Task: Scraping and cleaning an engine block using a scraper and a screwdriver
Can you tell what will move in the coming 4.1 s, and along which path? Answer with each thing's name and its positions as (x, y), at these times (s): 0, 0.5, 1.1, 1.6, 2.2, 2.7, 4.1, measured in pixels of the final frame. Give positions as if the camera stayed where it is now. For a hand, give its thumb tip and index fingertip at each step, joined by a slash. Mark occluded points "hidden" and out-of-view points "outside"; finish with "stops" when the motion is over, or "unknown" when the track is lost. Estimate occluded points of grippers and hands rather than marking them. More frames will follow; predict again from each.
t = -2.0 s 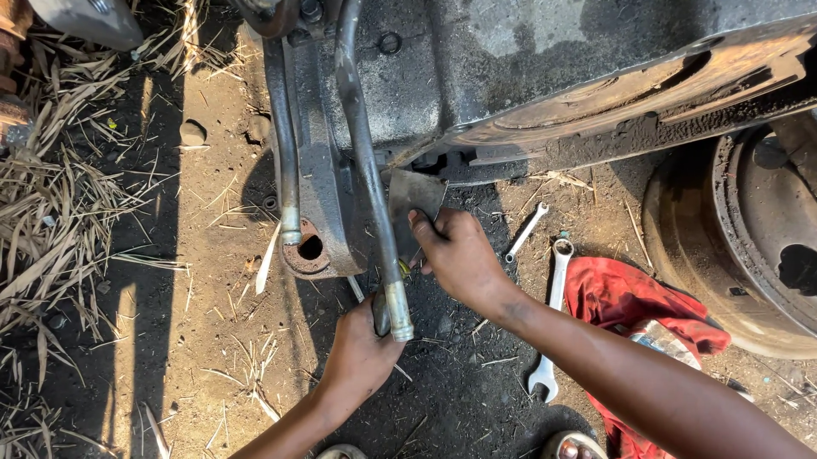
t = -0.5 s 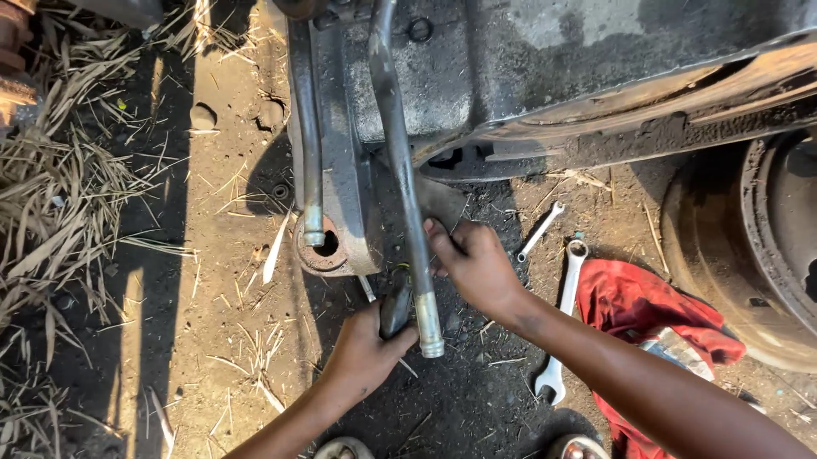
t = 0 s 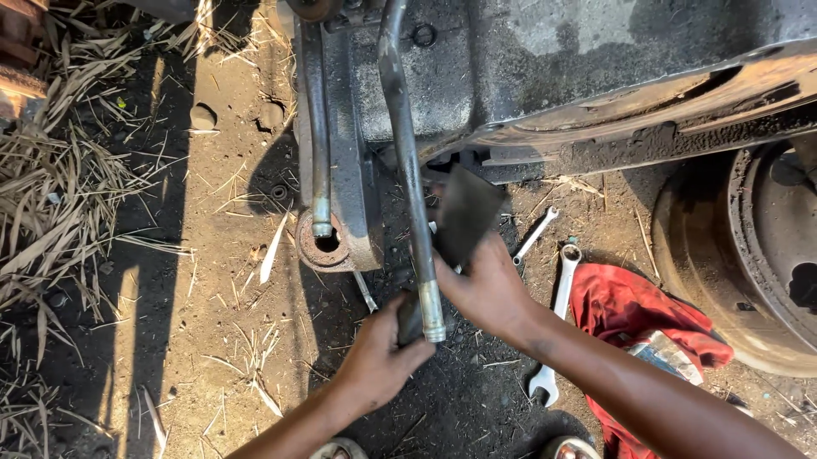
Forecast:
metal scraper with black and yellow handle: (443, 252) (481, 243) (497, 232) (535, 220) (580, 268) (635, 332) (581, 266)
left hand: (432, 348)/(427, 333) (484, 343)/(476, 333) (509, 346)/(507, 317) (613, 377)/(616, 340) (400, 322)/(404, 308) (329, 216)/(349, 236) (386, 213)/(407, 221)
right hand: (421, 252)/(423, 247) (470, 241)/(444, 236) (482, 224)/(453, 237) (503, 207)/(503, 247) (561, 286)/(571, 208) (654, 383)/(610, 331) (592, 293)/(570, 266)

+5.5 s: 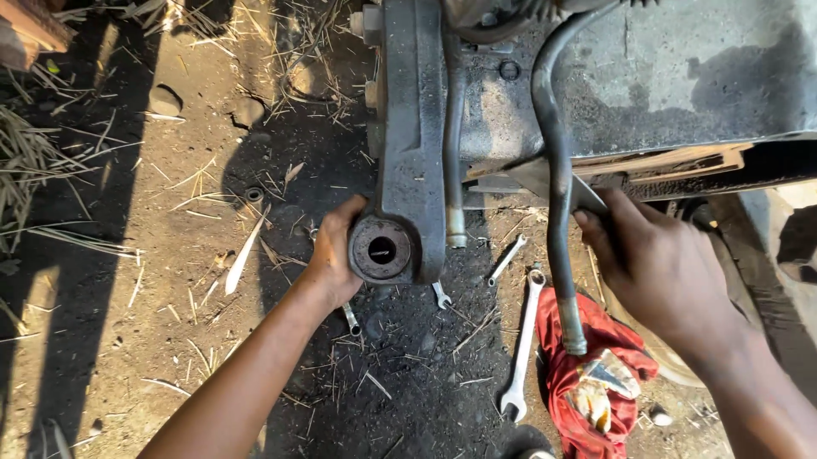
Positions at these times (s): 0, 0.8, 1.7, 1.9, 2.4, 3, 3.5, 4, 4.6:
metal scraper with black and yellow handle: (597, 217) (571, 214) (586, 208) (581, 197) (536, 168) (522, 213) (513, 242) (477, 256) (410, 237)
left hand: (366, 209)/(381, 215) (361, 208)/(366, 212) (362, 203)/(373, 201) (368, 204)/(379, 202) (370, 199)/(378, 208) (368, 196)/(379, 202) (370, 205)/(375, 208) (459, 287)/(455, 291) (396, 281)/(375, 287)
right hand: (589, 223)/(602, 204) (556, 215)/(576, 197) (609, 195)/(580, 175) (611, 209)/(578, 158) (596, 217)/(535, 162) (557, 151)/(557, 134) (521, 256)/(518, 243) (496, 244)/(492, 255) (434, 230)/(431, 253)

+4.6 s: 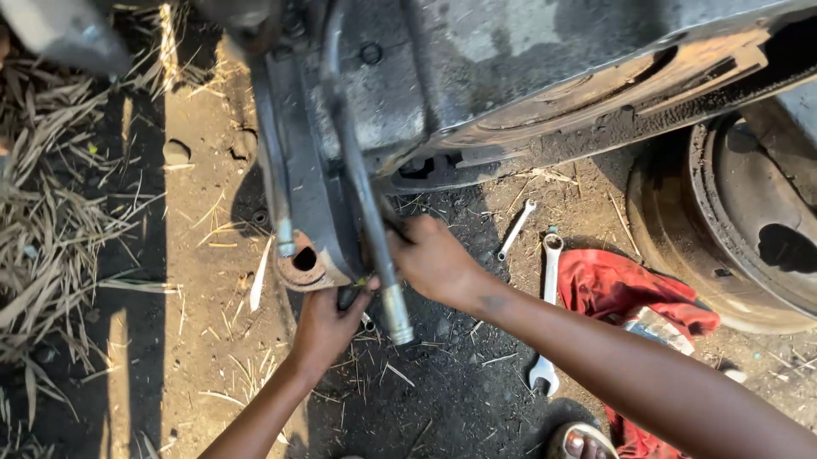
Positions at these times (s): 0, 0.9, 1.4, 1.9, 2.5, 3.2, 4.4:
metal scraper with black and yellow handle: (373, 249) (382, 239) (384, 232) (391, 231) (409, 236) (429, 233) (426, 233)
left hand: (376, 293)/(359, 302) (313, 261)/(365, 251) (352, 269)/(393, 254) (411, 262)/(399, 268) (419, 272)/(411, 306) (443, 284)/(433, 296) (449, 320)/(437, 341)
right hand: (379, 240)/(389, 261) (395, 232)/(386, 256) (403, 216)/(394, 245) (415, 206)/(407, 232) (424, 191)/(419, 230) (436, 189)/(436, 226) (440, 147)/(446, 194)

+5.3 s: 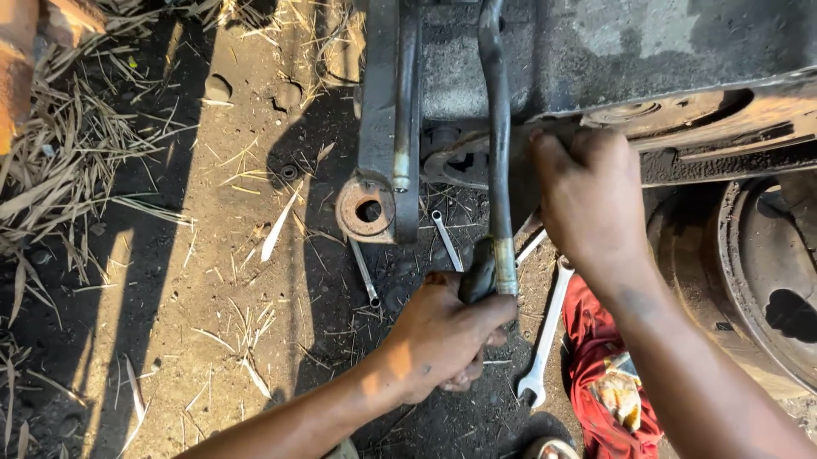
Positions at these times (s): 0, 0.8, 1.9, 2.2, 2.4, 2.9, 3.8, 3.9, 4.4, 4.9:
metal scraper with black and yellow handle: (507, 223) (518, 239) (503, 219) (503, 216) (501, 219) (500, 229) (487, 235) (469, 233) (483, 236) (467, 228)
left hand: (514, 315)/(496, 328) (517, 320)/(519, 267) (509, 302)/(512, 243) (511, 305)/(518, 248) (516, 305)/(515, 285) (508, 300)/(499, 238) (482, 294)/(480, 247) (475, 295)/(475, 269) (480, 298)/(486, 271) (468, 289)/(474, 256)
right hand: (547, 146)/(545, 187) (498, 254)/(463, 284) (509, 227)/(469, 245) (503, 225)/(468, 222) (504, 227)/(474, 239) (507, 246)/(489, 226) (484, 256)/(461, 232) (473, 250)/(439, 232) (486, 256)/(484, 265) (461, 248)/(443, 231)

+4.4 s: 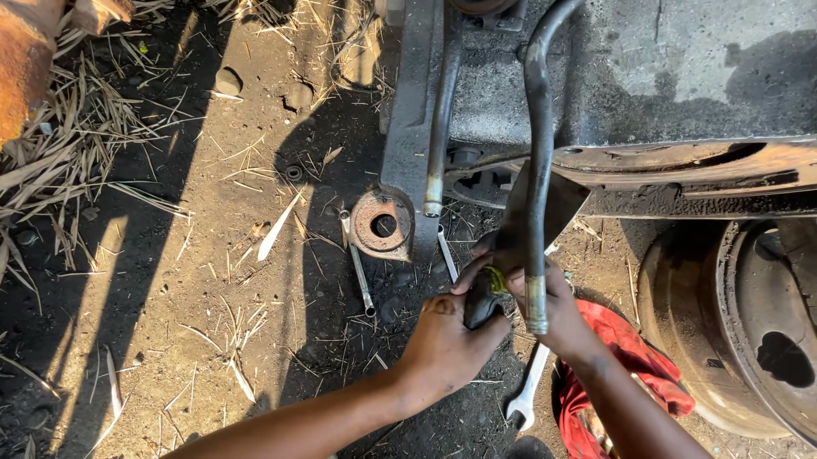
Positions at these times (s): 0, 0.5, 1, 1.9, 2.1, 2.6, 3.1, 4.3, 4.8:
metal scraper with black and yellow handle: (508, 258) (492, 247) (464, 251) (467, 251) (466, 248) (472, 254) (469, 248) (444, 284) (514, 278)
left hand: (501, 320)/(509, 294) (487, 309)/(494, 276) (459, 301)/(447, 326) (468, 307)/(466, 312) (469, 307)/(472, 304) (462, 310)/(458, 315) (461, 307)/(460, 304) (451, 337)/(449, 338) (459, 362)/(455, 350)
right hand: (508, 278)/(502, 286) (488, 268)/(467, 247) (467, 270)/(471, 293) (466, 264)/(456, 266) (467, 260)/(450, 264) (476, 265)/(463, 278) (485, 252)/(472, 283) (443, 276)/(426, 290) (510, 281)/(496, 274)

